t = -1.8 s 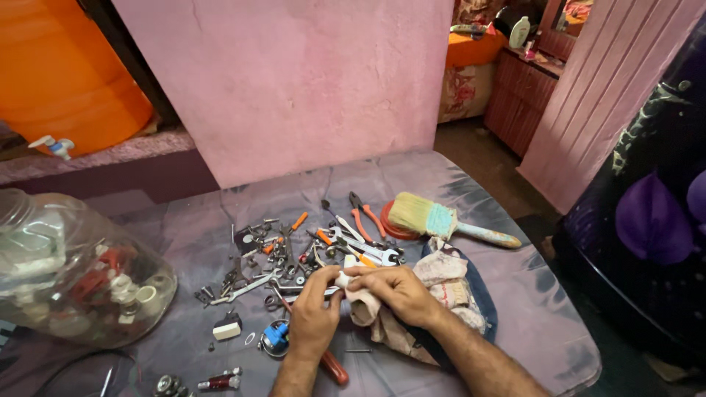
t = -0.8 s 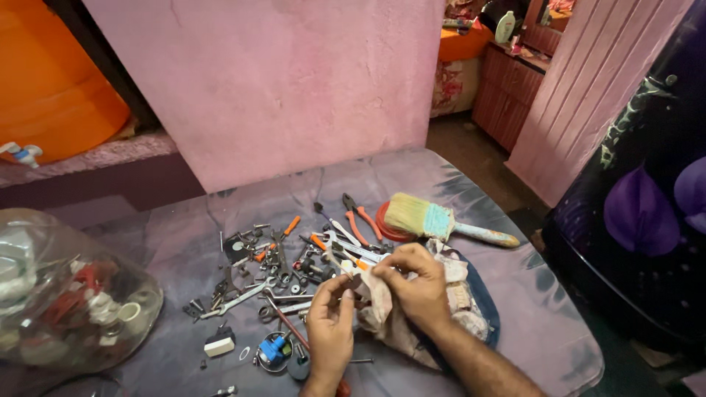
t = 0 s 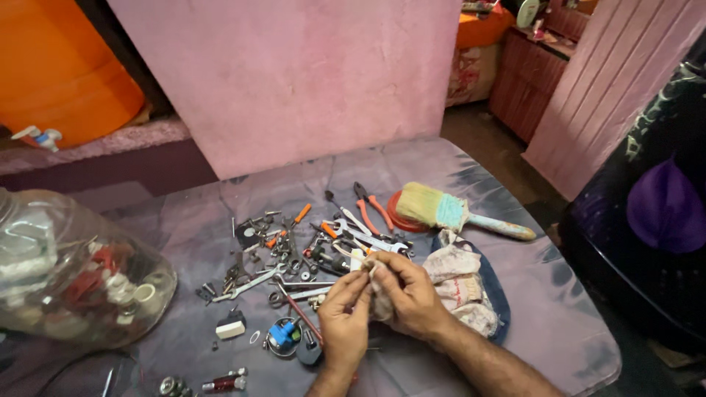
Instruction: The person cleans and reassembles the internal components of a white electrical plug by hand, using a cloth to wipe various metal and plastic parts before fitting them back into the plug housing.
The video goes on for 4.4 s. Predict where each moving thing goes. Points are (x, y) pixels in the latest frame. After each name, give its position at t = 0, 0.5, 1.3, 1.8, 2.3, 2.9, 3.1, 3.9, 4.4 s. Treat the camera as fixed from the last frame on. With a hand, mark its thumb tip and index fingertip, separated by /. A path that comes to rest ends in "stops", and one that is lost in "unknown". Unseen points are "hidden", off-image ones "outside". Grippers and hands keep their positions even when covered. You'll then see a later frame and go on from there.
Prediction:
white plastic part with thin wire: (368, 271) hidden hidden hidden (365, 278) (350, 276) (346, 274) (349, 275) (343, 275)
left hand: (369, 288)/(369, 275) (397, 294)/(381, 274) (352, 320)/(346, 313) (393, 300)/(386, 284) (374, 287)/(370, 280) (344, 279)/(349, 274) (340, 277)/(343, 271) (346, 277)/(343, 276) (334, 276)/(334, 269)
right hand: (378, 271)/(367, 262) (410, 249)/(395, 246) (421, 251)/(410, 244) (392, 268)/(380, 259) (383, 272)/(352, 262) (363, 302)/(360, 271) (365, 303)/(354, 275) (366, 289)/(365, 263) (365, 301)/(355, 278)

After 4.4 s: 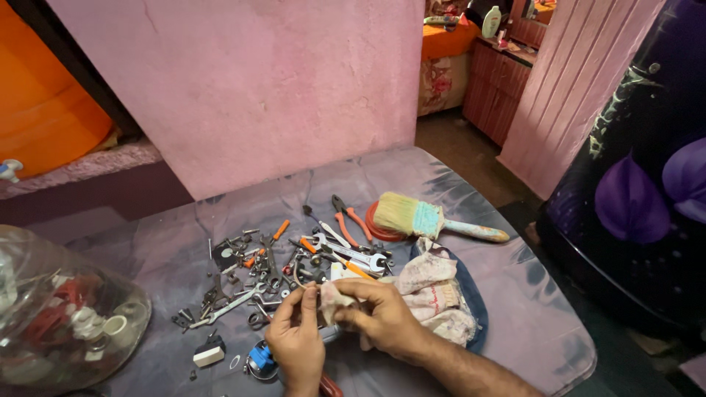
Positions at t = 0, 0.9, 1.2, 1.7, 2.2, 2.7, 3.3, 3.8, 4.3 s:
patterned cloth with dark blue trim: (428, 298) (428, 300) (427, 300) (430, 300) (427, 300) (419, 305) stops
white plastic part with thin wire: (320, 291) hidden hidden hidden hidden (345, 287) (343, 298) (357, 285) (353, 287)
left hand: (311, 293)/(311, 285) (325, 299)/(322, 283) (344, 313)/(328, 283) (347, 297)/(336, 301) (346, 300)/(344, 286) (352, 303)/(346, 282) (343, 301)/(344, 289) (344, 303)/(328, 281) (342, 298)/(352, 290)
right hand: (342, 316)/(332, 294) (339, 325)/(335, 279) (350, 312)/(349, 272) (353, 300)/(354, 269) (350, 315)/(343, 278) (358, 291)/(353, 285) (351, 297)/(353, 294) (366, 276)/(368, 281) (355, 287)/(358, 285)

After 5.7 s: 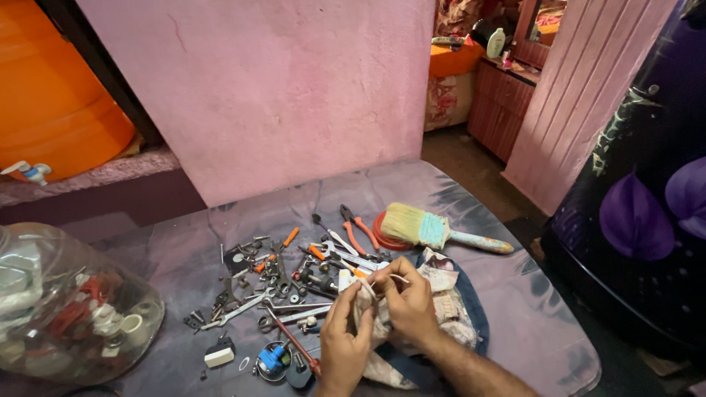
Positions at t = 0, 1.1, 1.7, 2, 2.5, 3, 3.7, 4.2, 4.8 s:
patterned cloth with dark blue trim: (428, 320) (419, 326) (425, 328) (424, 326) (424, 325) (423, 325) (425, 320) (418, 333) (422, 334)
white plastic part with thin wire: (367, 287) (364, 283) (359, 291) (360, 292) (363, 294) (364, 297) (362, 295) (368, 292) (360, 310)
left hand: (370, 304)/(359, 284) (365, 308)/(352, 290) (365, 315)/(355, 297) (366, 317)/(355, 300) (361, 315)/(357, 296) (373, 321)/(355, 293) (375, 321)/(353, 306) (349, 309)/(345, 298) (364, 323)/(369, 303)
right hand: (379, 275)/(379, 280) (376, 279)/(370, 270) (363, 297)/(368, 293) (363, 297)/(365, 297) (373, 290)/(362, 281) (367, 283)/(368, 292) (364, 286)/(363, 292) (377, 273)/(373, 272) (366, 296)/(368, 292)

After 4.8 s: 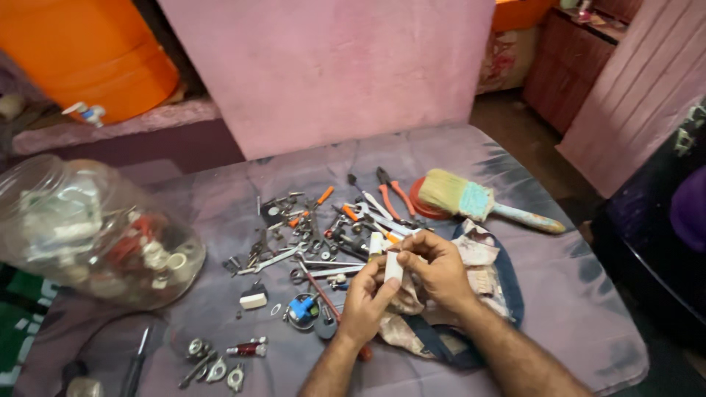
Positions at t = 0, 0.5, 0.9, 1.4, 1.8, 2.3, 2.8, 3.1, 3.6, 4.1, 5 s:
patterned cloth with dark blue trim: (455, 298) (448, 297) (445, 304) (444, 304) (448, 306) (445, 301) (443, 300) (449, 296) (459, 306) (497, 302) (519, 299)
white plastic part with thin wire: (393, 268) (369, 257) (387, 260) (386, 260) (379, 255) (156, 212) hidden hidden hidden hidden hidden
left hand: (396, 280)/(403, 262) (372, 263)/(367, 250) (384, 265)/(383, 250) (383, 263)/(385, 251) (379, 262)/(380, 242) (146, 208)/(131, 199) (43, 176)/outside (178, 232)/(166, 225) (407, 324)/(386, 281) outside/(517, 340) (362, 259)/(356, 247)
right hand: (401, 255)/(402, 251) (398, 257)/(398, 251) (399, 261)/(401, 256) (395, 261)/(398, 256) (389, 263)/(392, 257) (383, 276)/(380, 263) (380, 278)/(377, 266) (379, 281)/(375, 269) (451, 249)/(436, 244) (516, 268)/(508, 263) (390, 241)/(394, 229)

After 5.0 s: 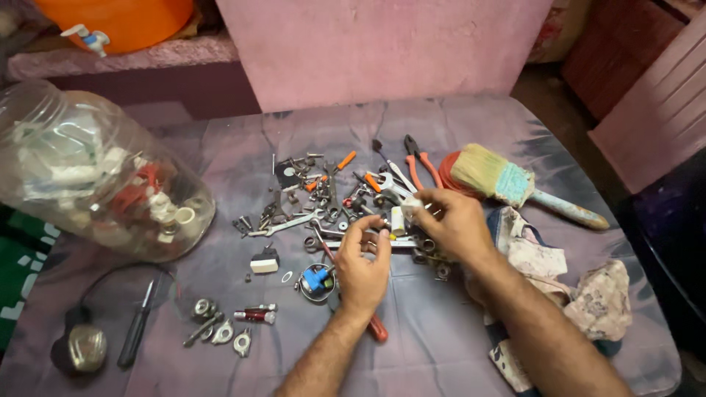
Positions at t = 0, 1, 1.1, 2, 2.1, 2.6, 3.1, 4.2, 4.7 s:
patterned cloth with dark blue trim: (552, 289) (542, 303) (543, 303) (535, 281) (535, 281) (535, 281) (535, 281) (535, 281) (531, 303)
white electrical plug: (413, 208) (394, 222) (393, 221) (401, 231) (392, 225) (387, 222) (389, 220) (416, 231) (409, 243)
left hand: (386, 232)/(379, 218) (390, 230)/(383, 209) (391, 230)/(384, 203) (405, 244)/(399, 215) (395, 239)/(390, 211) (382, 232)/(379, 208) (394, 232)/(385, 209) (426, 243)/(412, 218) (416, 257)/(409, 227)
right hand: (414, 215)/(419, 202) (498, 234)/(517, 210) (505, 244)/(518, 209) (467, 307)/(465, 288) (464, 302)/(462, 293) (462, 267)/(458, 257) (431, 270)/(432, 258) unknown

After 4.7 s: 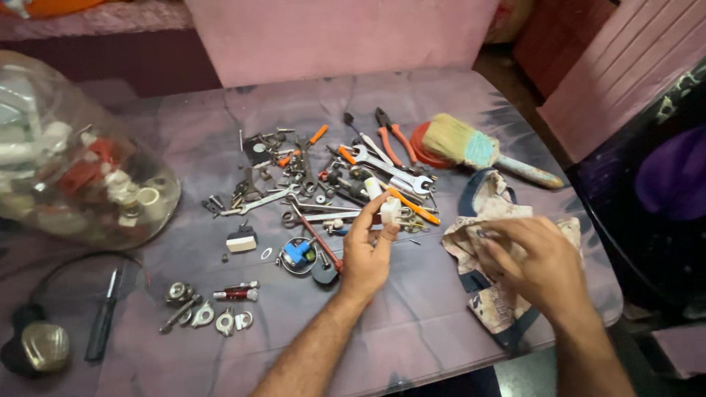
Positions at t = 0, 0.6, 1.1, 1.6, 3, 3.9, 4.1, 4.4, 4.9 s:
patterned cloth with dark blue trim: (507, 259) (512, 257) (504, 262) (494, 265) (489, 251) stops
white electrical plug: (389, 211) (423, 226) (448, 251) (425, 230) (404, 206) (385, 203) (389, 203) (393, 206) (398, 210)
left hand: (397, 224)/(388, 194) (428, 243)/(418, 208) (440, 259)/(448, 243) (422, 238)/(428, 219) (399, 215)/(401, 196) (382, 209)/(379, 183) (382, 210)/(384, 184) (389, 211)/(390, 187) (396, 215)/(399, 192)
right hand: (488, 243)/(492, 225) (500, 234)/(502, 220) (466, 253)/(457, 234) (450, 225)/(440, 213) (427, 212)/(416, 195) (411, 219)/(411, 206) (412, 220)/(409, 207) (422, 212)/(425, 203) (429, 213)/(418, 204)

